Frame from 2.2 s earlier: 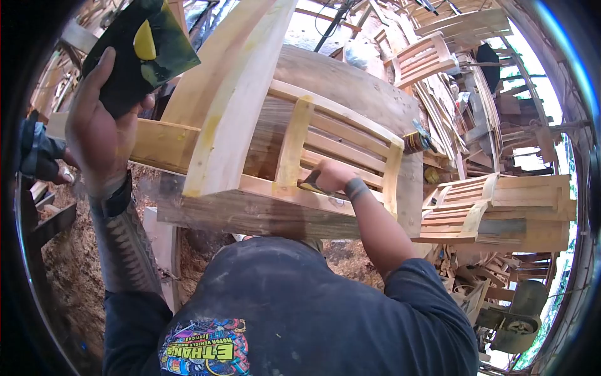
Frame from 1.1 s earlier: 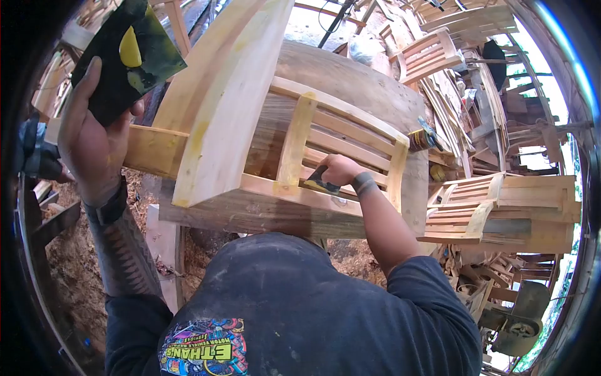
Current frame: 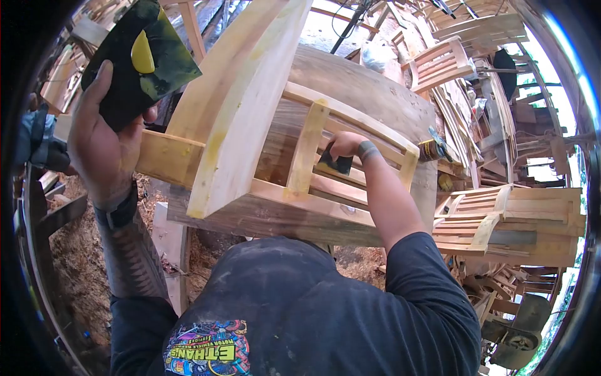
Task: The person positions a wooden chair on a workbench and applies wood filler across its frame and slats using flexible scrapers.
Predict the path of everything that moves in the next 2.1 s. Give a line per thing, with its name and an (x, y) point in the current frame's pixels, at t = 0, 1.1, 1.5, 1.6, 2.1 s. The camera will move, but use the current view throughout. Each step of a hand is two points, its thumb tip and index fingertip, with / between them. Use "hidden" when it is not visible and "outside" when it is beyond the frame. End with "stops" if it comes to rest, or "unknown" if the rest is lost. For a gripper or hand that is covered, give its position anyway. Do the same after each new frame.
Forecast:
small dark flexible scraper: (335, 158) (342, 132) (314, 153) (294, 170) (255, 184)
left hand: (97, 76)/(124, 60) (93, 87)/(117, 61) (95, 85)/(119, 60) (96, 81)/(124, 56) (115, 86)/(124, 60)
right hand: (336, 159)/(328, 154) (344, 130)/(336, 124) (317, 153)/(309, 149) (305, 167)/(295, 165) (261, 200)/(262, 193)

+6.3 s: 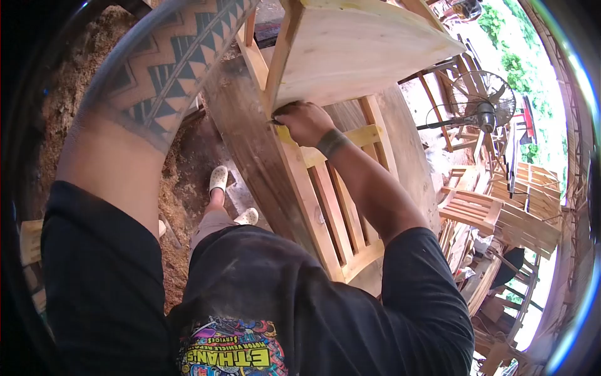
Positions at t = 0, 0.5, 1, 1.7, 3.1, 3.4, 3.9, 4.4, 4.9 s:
large dark scraper with yellow filler: hidden hidden hidden hidden hidden outside (225, 248) (231, 268) (238, 267)
small dark flexible scraper: hidden hidden (328, 201) (321, 180) (303, 173) (309, 205) (333, 262) (320, 229) (316, 230)

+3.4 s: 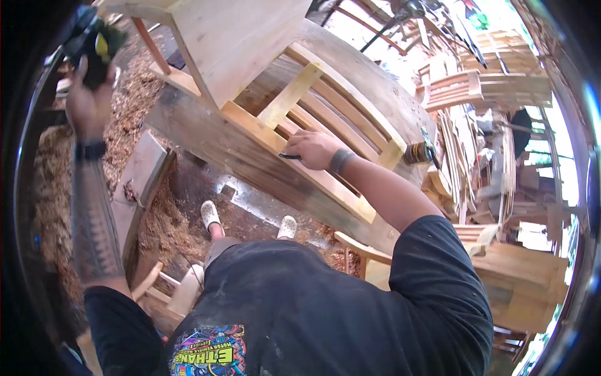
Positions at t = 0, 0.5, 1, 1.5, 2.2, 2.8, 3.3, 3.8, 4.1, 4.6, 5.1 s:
large dark scraper with yellow filler: (98, 47) (238, 234) (254, 249) (259, 244) (263, 243) (256, 241) (257, 237) (265, 246) (267, 237) (271, 245) (264, 231)
small dark flexible scraper: (290, 156) (345, 194) (313, 172) (310, 175) (325, 155) (312, 164) (314, 166) (339, 203) (331, 155) (351, 181) (328, 155)
left hand: (89, 59)/(98, 49) (222, 233)/(230, 226) (239, 251)/(245, 243) (242, 248)/(247, 238) (246, 245)/(252, 237) (240, 245)/(248, 241) (239, 240)/(246, 234) (249, 247)/(257, 241) (249, 241)/(258, 235) (255, 246)/(264, 237) (248, 232)/(258, 226)
right hand: (300, 154)/(285, 152) (352, 192)/(340, 191) (323, 183)/(314, 177) (322, 176)/(310, 174) (325, 152)/(319, 145) (317, 177)/(317, 169) (322, 167)/(315, 165) (350, 204)/(338, 200) (333, 158)/(325, 151) (353, 180)/(348, 177) (330, 153)/(329, 148)

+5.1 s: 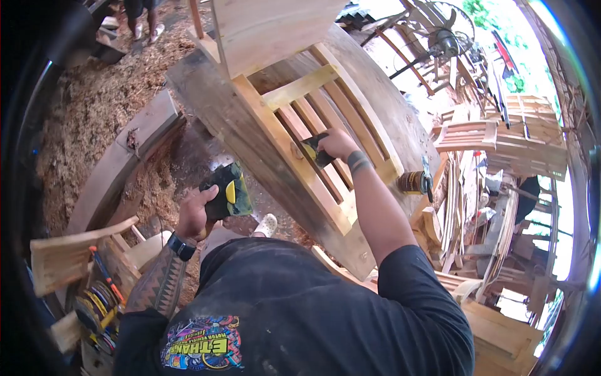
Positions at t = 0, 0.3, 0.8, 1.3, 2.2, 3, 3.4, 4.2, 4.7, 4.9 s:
large dark scraper with yellow filler: (226, 193) (198, 176) (194, 154) (190, 134) (199, 132) (194, 133) (196, 136) (192, 137) (199, 134) (201, 135)
small dark flexible scraper: (317, 149) (316, 153) (315, 152) (304, 149) (316, 164) (304, 165) (316, 152) (299, 151) (293, 156) (291, 158)
left hand: (210, 188)/(222, 187) (186, 165)/(198, 165) (185, 142)/(197, 146) (183, 123)/(194, 127) (194, 121)/(202, 124) (189, 123)/(199, 127) (190, 126)/(199, 129) (187, 128)/(199, 131) (193, 124)/(203, 128) (195, 125)/(205, 129)
right hand: (319, 147)/(321, 143) (317, 146)/(318, 144) (315, 147)/(315, 145) (310, 151)/(311, 150) (316, 169)/(316, 163) (308, 174)/(311, 167) (318, 156)/(321, 150) (306, 159)/(303, 151) (310, 179)/(312, 167) (305, 169)/(305, 162)

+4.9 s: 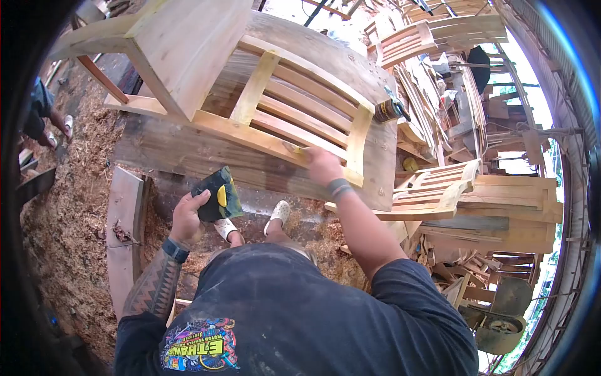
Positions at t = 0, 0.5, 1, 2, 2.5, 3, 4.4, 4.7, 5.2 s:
large dark scraper with yellow filler: (217, 196) (212, 197) (220, 195) (223, 195) (226, 196) (229, 194) (224, 192) (236, 191) (232, 198)
small dark flexible scraper: (293, 157) (290, 164) (292, 165) (296, 161) (309, 140) (300, 145) hidden (280, 153) (327, 148)
left hand: (206, 191)/(215, 187) (202, 193)/(212, 187) (208, 189)/(218, 186) (211, 190)/(221, 186) (215, 192)/(225, 190) (217, 188)/(226, 183) (213, 185)/(223, 182) (226, 187)/(235, 185) (221, 193)/(231, 189)
right hand: (311, 159)/(305, 153) (299, 169)/(293, 158) (310, 175)/(295, 167) (305, 173)/(297, 161) (312, 137)/(311, 137) (309, 145)/(304, 144) (320, 170)/(313, 158) (287, 164)/(284, 158) (328, 140)/(326, 141)

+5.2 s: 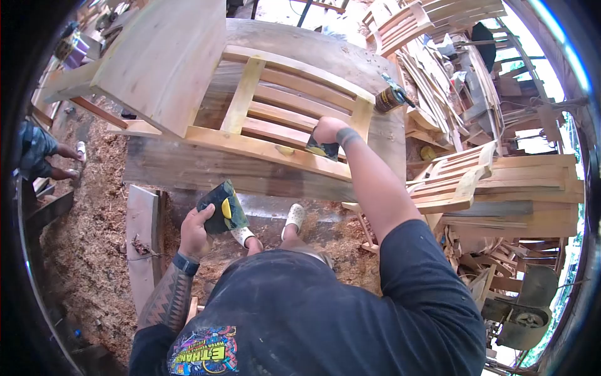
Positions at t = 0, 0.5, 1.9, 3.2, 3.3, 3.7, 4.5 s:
large dark scraper with yellow filler: (222, 209) (242, 207) (246, 151) (253, 135) (265, 136) (245, 141) (236, 209)
small dark flexible scraper: (322, 147) (298, 129) (301, 158) (320, 110) (319, 118) (303, 130) (290, 150)
left hand: (210, 205)/(220, 199) (231, 204)/(240, 196) (227, 154)/(242, 137) (230, 132)/(249, 119) (244, 131)/(265, 117) (232, 136)/(241, 126) (231, 211)/(234, 205)
right hand: (321, 138)/(321, 139) (301, 123)/(300, 123) (309, 162)/(291, 149) (334, 125)/(321, 99) (322, 138)/(314, 104) (323, 146)/(305, 129) (305, 143)/(292, 150)

